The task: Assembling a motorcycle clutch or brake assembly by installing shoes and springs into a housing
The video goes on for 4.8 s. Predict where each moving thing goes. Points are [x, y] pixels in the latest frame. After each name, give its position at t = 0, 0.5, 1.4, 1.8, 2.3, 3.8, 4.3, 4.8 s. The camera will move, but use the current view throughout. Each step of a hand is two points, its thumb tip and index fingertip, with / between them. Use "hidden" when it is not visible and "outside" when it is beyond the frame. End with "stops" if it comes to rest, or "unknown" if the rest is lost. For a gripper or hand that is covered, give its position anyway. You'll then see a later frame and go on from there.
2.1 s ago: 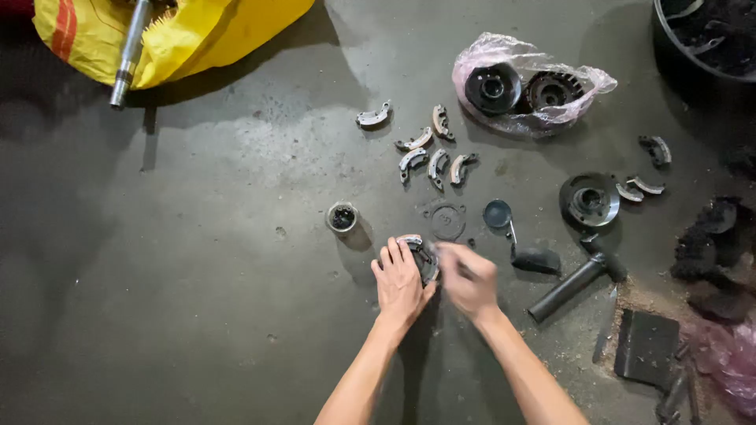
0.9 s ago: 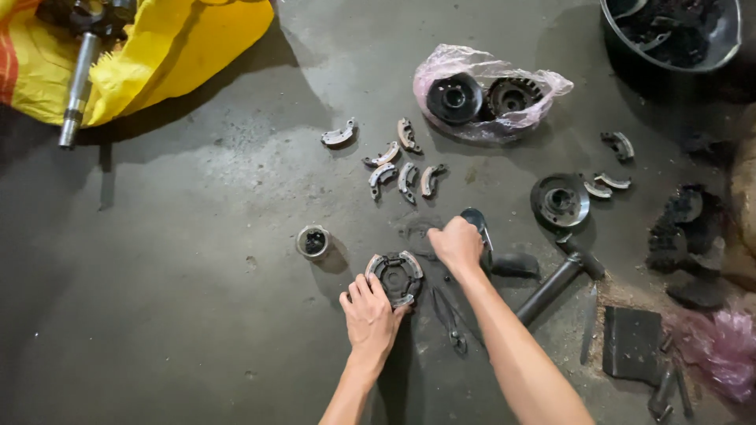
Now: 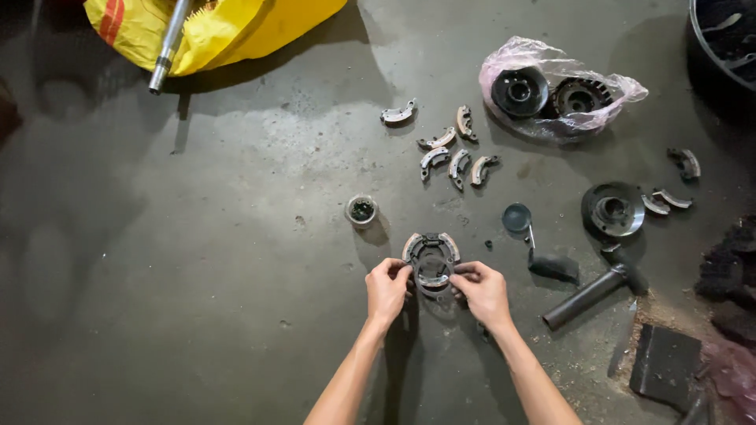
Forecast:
thin dark metal ring plate: [432, 269] [432, 262] [432, 259] [432, 257] [437, 256] [434, 249] stops
metal pliers: [480, 325] [480, 325] [488, 294] [487, 320] hidden [492, 271] [431, 285] [436, 285]
left hand: [408, 269]/[407, 268] [411, 275]/[408, 279] [447, 226]/[438, 203] [420, 261]/[406, 253] [423, 258]/[405, 253] [420, 261]/[418, 252] [424, 272]/[422, 268] [425, 278]/[427, 276]
right hand: [453, 279]/[456, 271] [445, 249]/[445, 244] [483, 302]/[490, 292] [445, 265]/[460, 262] [449, 258]/[462, 258] [482, 269]/[474, 285] [435, 291]/[437, 314] [440, 291]/[445, 320]

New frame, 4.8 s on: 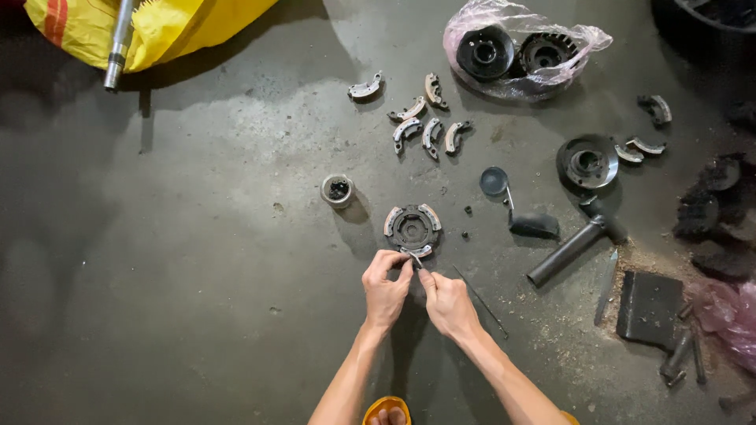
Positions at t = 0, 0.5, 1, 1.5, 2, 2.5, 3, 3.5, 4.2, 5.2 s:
round three-shoe clutch assembly: [412, 230] [412, 230] [421, 228] [425, 241] [416, 234] [416, 236] [419, 235] [421, 235] [420, 234] [413, 235]
metal pliers: [421, 267] [461, 269] [457, 279] [444, 273] [441, 271] [441, 272] [439, 272] [439, 275] [439, 272] [448, 276]
left hand: [409, 262]/[410, 260] [372, 259]/[375, 258] [421, 257]/[410, 198] [413, 277]/[426, 212] [359, 239]/[360, 234] [382, 256]/[378, 253] [414, 253]/[419, 249] [420, 252]/[417, 252] [423, 263]/[424, 255] [420, 266]/[420, 261]
right hand: [425, 273]/[433, 301] [449, 273]/[453, 274] [458, 286]/[454, 302] [436, 288]/[448, 300] [433, 279]/[440, 298] [432, 282]/[438, 301] [433, 283]/[437, 300] [433, 286]/[436, 299] [434, 283]/[440, 306] [440, 265]/[460, 273]

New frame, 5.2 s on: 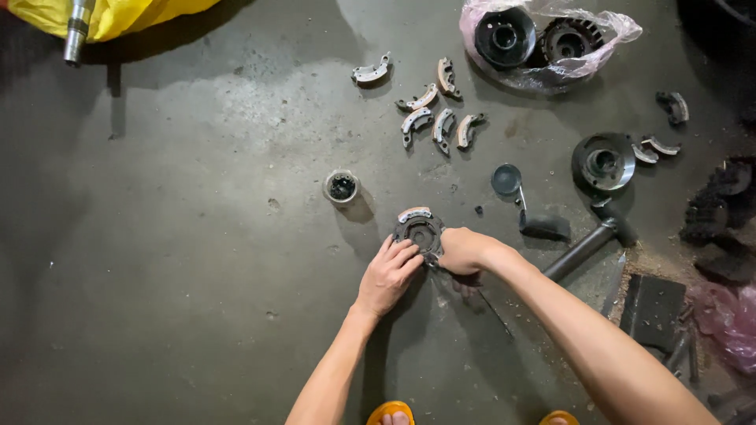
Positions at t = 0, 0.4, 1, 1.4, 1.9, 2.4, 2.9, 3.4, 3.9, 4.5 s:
round three-shoe clutch assembly: [419, 235] [421, 237] [420, 241] [419, 241] [423, 244] [420, 244] [420, 240] [418, 238] [421, 231] [424, 214]
metal pliers: [449, 270] [450, 270] [452, 282] [452, 278] [457, 283] [453, 277] [452, 274] [447, 273] [440, 256] [447, 235]
left hand: [421, 263]/[421, 257] [423, 264]/[420, 258] [422, 265]/[422, 259] [420, 264]/[421, 260] [419, 265]/[422, 261] [420, 266]/[421, 262] [418, 264]/[420, 259] [416, 261]/[419, 257] [421, 260]/[417, 253] [423, 238]/[432, 224]
right hand: [440, 258]/[460, 266] [445, 267]/[457, 272] [448, 260]/[457, 268] [446, 255]/[455, 265] [446, 263]/[459, 263] [441, 263]/[456, 264] [442, 257]/[453, 261] [443, 253]/[452, 267] [448, 260]/[456, 269] [451, 253]/[451, 250]

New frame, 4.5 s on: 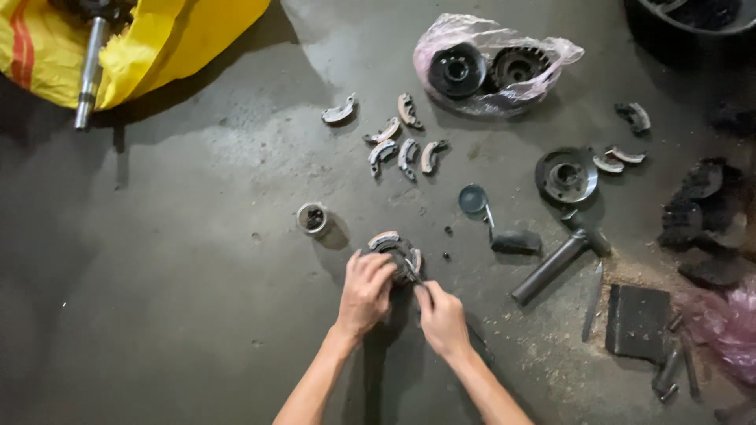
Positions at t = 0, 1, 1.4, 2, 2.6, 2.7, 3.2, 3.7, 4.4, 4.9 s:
metal pliers: [416, 276] [447, 282] [392, 284] [387, 286] [461, 284] [452, 289] [427, 312] [409, 292] stops
left hand: [389, 280]/[394, 267] [394, 231]/[394, 220] [370, 277]/[371, 272] [376, 283]/[376, 282] [358, 283]/[350, 263] [402, 284]/[357, 245] [394, 291]/[388, 235] [385, 291]/[385, 233] [319, 283]/[320, 279] [353, 281]/[348, 277]
right hand: [420, 294]/[420, 291] [437, 305]/[429, 309] [396, 294]/[398, 312] [392, 294]/[405, 326] [445, 295]/[444, 303] [445, 299]/[439, 310] [424, 322]/[427, 331] [405, 306]/[409, 318] stops

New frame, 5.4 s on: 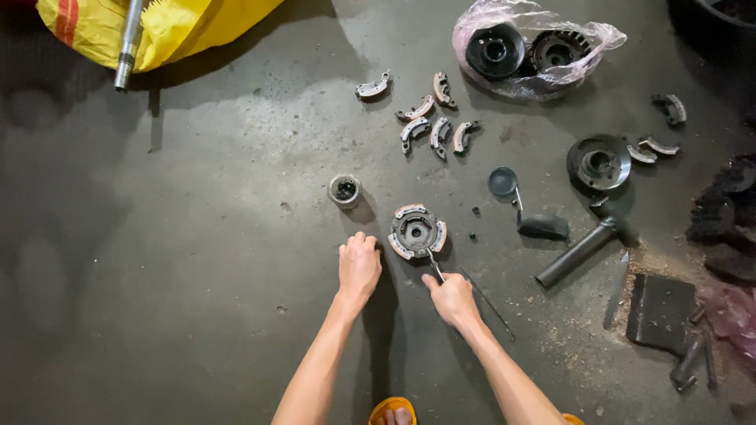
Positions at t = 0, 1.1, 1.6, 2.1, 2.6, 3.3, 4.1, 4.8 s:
metal pliers: [436, 268] [439, 269] [436, 271] [433, 270] [435, 272] [456, 279] [456, 273] [448, 274]
left hand: [377, 254]/[374, 247] [399, 276]/[393, 267] [415, 263]/[418, 257] [419, 252]/[415, 250] [425, 264]/[423, 256] [414, 265]/[420, 259] [410, 265]/[419, 257] [413, 260]/[419, 255]
right hand: [428, 281]/[431, 298] [430, 280]/[433, 296] [429, 283]/[431, 298] [433, 286]/[430, 295] [433, 284]/[432, 299] [448, 267]/[458, 284] [440, 257]/[455, 261] [445, 257]/[454, 270]

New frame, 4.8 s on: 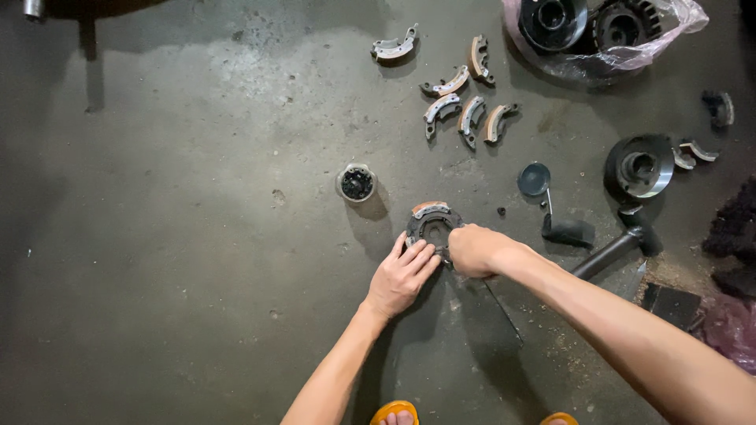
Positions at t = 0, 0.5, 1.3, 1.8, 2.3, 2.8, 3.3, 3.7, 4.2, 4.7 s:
metal pliers: [463, 272] [463, 260] [501, 263] [508, 264] [461, 260] [446, 256] [443, 249] [484, 251] [471, 275] [453, 268]
left hand: [432, 263]/[437, 255] [434, 260]/[435, 254] [463, 188]/[465, 183] [463, 173]/[467, 165] [431, 218]/[432, 207] [434, 247]/[438, 244] [436, 247]/[436, 247] [370, 236]/[372, 232] [413, 244]/[448, 201] [425, 255]/[433, 187]
right hand: [461, 253]/[469, 266] [469, 266]/[474, 276] [488, 277]/[480, 280] [496, 277]/[489, 273] [470, 262]/[462, 274] [448, 269]/[450, 291] [452, 262]/[450, 291] [486, 269]/[474, 263] [469, 292]/[460, 300] [453, 283]/[451, 294]

